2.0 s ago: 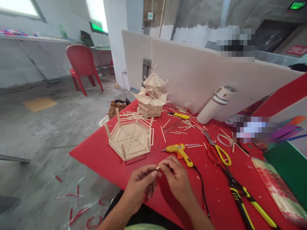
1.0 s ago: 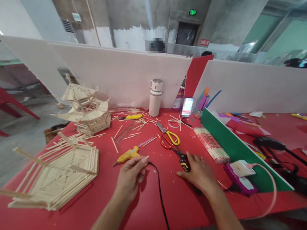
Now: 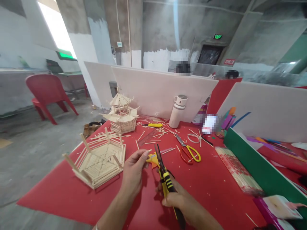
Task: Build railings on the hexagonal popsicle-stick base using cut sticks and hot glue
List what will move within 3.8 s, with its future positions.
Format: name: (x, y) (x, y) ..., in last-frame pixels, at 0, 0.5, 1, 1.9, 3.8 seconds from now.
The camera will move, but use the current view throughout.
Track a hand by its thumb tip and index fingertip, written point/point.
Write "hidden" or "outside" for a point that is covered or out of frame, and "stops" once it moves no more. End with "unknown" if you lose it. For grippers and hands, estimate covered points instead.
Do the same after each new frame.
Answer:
black and yellow pliers: (166, 180) (163, 179) (163, 179) (208, 187) (197, 184)
short wooden stick piece: (149, 151) (153, 155) (154, 156) hidden hidden
left hand: (150, 153)/(148, 154) (154, 156)/(154, 158) (155, 159)/(153, 156) (160, 139)/(161, 140) (68, 182)/(67, 164)
right hand: (167, 204)/(157, 173) (164, 204)/(157, 185) (161, 201)/(154, 183) (212, 201)/(211, 184) (176, 171)/(176, 166)

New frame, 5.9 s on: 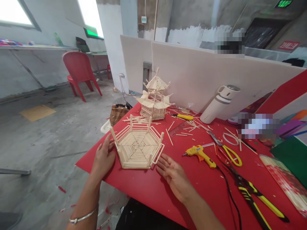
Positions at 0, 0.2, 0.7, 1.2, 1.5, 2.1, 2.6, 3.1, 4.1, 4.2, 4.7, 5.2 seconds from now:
left hand: (113, 151)/(112, 133) (112, 155)/(110, 136) (112, 167)/(109, 146) (108, 165)/(108, 163) (130, 178)/(133, 181) (179, 172)/(182, 175) (173, 176)/(175, 180) (174, 175)/(175, 181) (189, 140)/(190, 139) (189, 139)/(190, 138) (187, 136)/(183, 130) (184, 135)/(179, 128)
right hand: (166, 174)/(161, 155) (166, 172)/(161, 153) (167, 162)/(163, 142) (173, 161)/(172, 153) (181, 161)/(175, 161) (185, 159)/(180, 159) (173, 142)/(172, 140) (175, 138)/(173, 139) (192, 132)/(192, 130) (192, 132)/(192, 130) (190, 132)/(189, 131) (190, 134)/(189, 132)

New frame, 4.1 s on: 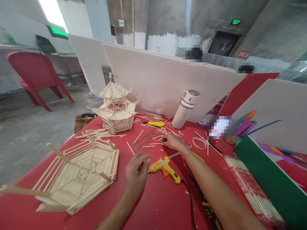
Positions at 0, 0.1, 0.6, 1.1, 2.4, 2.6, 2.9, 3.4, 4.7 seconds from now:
left hand: (148, 160)/(150, 159) (147, 160)/(150, 157) (144, 157)/(144, 148) (140, 156)/(139, 145) (139, 157)/(139, 145) (139, 156)/(139, 145) (139, 156)/(139, 146) (143, 157)/(144, 150) (123, 206)/(125, 201)
right hand: (161, 144)/(162, 141) (161, 144)/(162, 141) (160, 144)/(160, 142) (159, 146)/(159, 144) (163, 130)/(163, 128) (162, 131)/(163, 129) (165, 129)/(165, 127) (160, 131)/(161, 129) (130, 204)/(125, 189)

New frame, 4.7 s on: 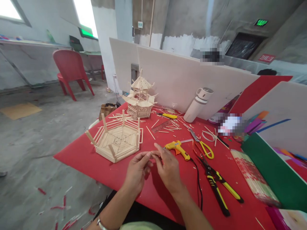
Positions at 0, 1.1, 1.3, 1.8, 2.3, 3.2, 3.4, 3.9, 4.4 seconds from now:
short wooden stick piece: (152, 154) (177, 155) (176, 156) (172, 157) (148, 155) (137, 148) (137, 148) (138, 148) (146, 153)
left hand: (152, 154)/(151, 155) (176, 154)/(175, 158) (176, 156)/(173, 159) (172, 158)/(169, 160) (148, 154)/(147, 158) (136, 150)/(136, 157) (136, 149)/(136, 156) (138, 147)/(136, 155) (146, 152)/(143, 160)
right hand: (155, 155)/(154, 144) (181, 157)/(181, 147) (180, 156)/(180, 146) (178, 161)/(176, 154) (152, 157)/(149, 156) (140, 149)/(138, 152) (140, 149)/(139, 151) (141, 151)/(140, 151) (149, 156)/(146, 153)

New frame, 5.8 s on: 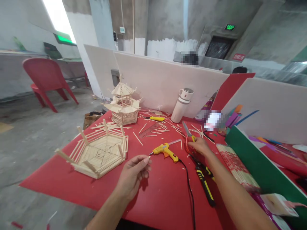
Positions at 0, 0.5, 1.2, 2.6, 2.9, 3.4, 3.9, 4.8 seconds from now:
red and yellow scissors: hidden (191, 143) (149, 180) (146, 184) (146, 186) (145, 185) (145, 186) (147, 184)
short wooden stick piece: (149, 157) (142, 158) (128, 173) (129, 174) hidden hidden hidden hidden
left hand: (151, 159)/(148, 160) (143, 160)/(141, 162) (132, 172)/(131, 172) (130, 172)/(132, 179) (130, 174)/(133, 180) (129, 171)/(130, 178) (129, 172)/(128, 181) (134, 170)/(127, 183)

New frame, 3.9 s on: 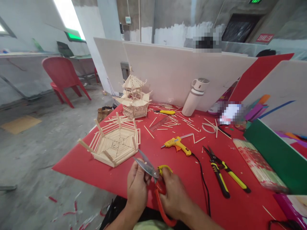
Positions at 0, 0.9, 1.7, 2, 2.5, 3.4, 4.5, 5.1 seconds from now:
red and yellow scissors: (159, 176) (160, 174) (164, 168) (170, 175) stops
yellow hot glue gun: (177, 143) (177, 143) (177, 143) (177, 143) (177, 143) (177, 143) (181, 139) (163, 145)
left hand: (145, 162)/(143, 170) (149, 160)/(142, 172) (147, 156)/(143, 171) (142, 155)/(142, 167) (143, 159)/(145, 163) (140, 159)/(141, 165) (143, 160)/(140, 158) (140, 161)/(139, 163)
right hand: (163, 191)/(159, 182) (164, 186)/(161, 178) (166, 176)/(165, 174) (170, 181)/(175, 174) (152, 167)/(149, 164) (144, 162)/(140, 160) (183, 149)/(183, 145) (158, 156)/(163, 155)

